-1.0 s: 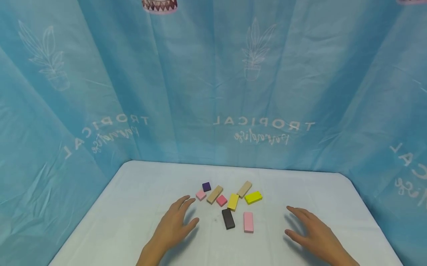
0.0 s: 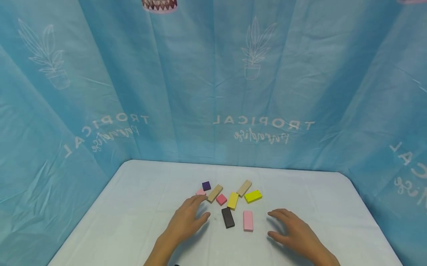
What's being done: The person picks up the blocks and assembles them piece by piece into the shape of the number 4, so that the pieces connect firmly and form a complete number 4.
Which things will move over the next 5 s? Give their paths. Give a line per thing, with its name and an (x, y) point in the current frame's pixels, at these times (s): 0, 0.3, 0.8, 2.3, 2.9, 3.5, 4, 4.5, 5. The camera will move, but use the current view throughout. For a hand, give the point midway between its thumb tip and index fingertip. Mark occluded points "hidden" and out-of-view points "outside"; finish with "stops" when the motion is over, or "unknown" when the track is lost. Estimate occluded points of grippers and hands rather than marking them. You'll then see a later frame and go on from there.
left hand: (204, 204) (207, 204) (210, 205) (220, 212) (224, 218) stops
right hand: (262, 223) (259, 224) (253, 224) (244, 224) stops

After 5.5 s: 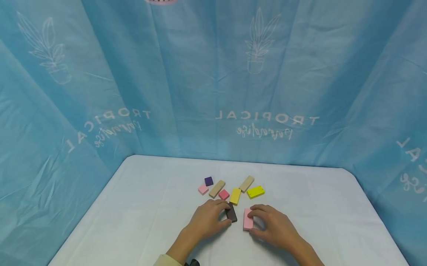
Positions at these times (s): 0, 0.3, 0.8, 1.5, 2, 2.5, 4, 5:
light pink rectangular block: (248, 219) (247, 219) (246, 227) (243, 241) (243, 250) (242, 253) stops
right hand: (244, 223) (244, 224) (241, 230) (239, 245) (237, 253) (237, 256) stops

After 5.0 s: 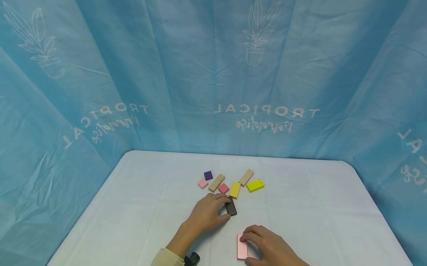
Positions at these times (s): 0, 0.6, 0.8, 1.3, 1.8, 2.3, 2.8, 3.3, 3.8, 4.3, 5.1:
right hand: (236, 249) (236, 249) (236, 249) (234, 247) (235, 247) (235, 246) (237, 234) (237, 221) (236, 208) (235, 199) (233, 189)

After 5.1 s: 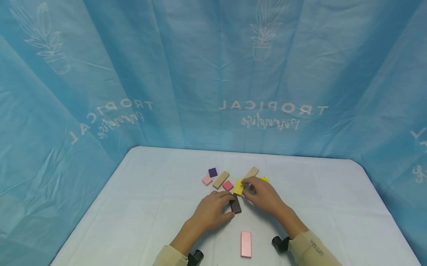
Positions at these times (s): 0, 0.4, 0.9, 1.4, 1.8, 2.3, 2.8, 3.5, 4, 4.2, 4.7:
dark brown rectangular block: (235, 204) (235, 204) (235, 204) (235, 204) (235, 204) (235, 204) (235, 204) (236, 206) (236, 207) (238, 209) (241, 212)
left hand: (229, 205) (230, 204) (229, 204) (229, 205) (229, 205) (229, 205) (229, 205) (231, 207) (232, 208) (233, 210) (236, 212)
right hand: (237, 187) (233, 182) (229, 181) (225, 182) stops

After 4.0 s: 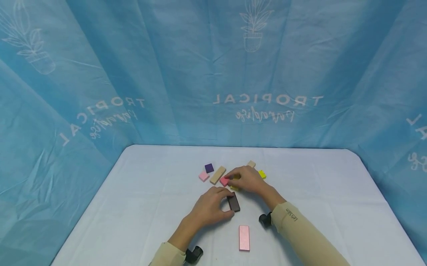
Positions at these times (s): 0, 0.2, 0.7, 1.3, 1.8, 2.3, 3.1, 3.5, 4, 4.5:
dark brown rectangular block: (234, 202) (236, 204) (238, 207) (239, 209) (239, 209) (239, 209) (240, 210) stops
left hand: (229, 202) (231, 204) (233, 207) (234, 209) (234, 209) (234, 209) (234, 211) (235, 210) (236, 211) (238, 214)

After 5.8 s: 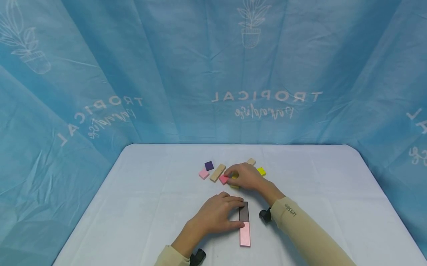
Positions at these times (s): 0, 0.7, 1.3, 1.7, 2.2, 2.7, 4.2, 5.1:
left hand: (240, 214) (241, 217) (242, 220) stops
right hand: (221, 178) (221, 178) (221, 179) (221, 179) (221, 179) (221, 179) (223, 179) (229, 182)

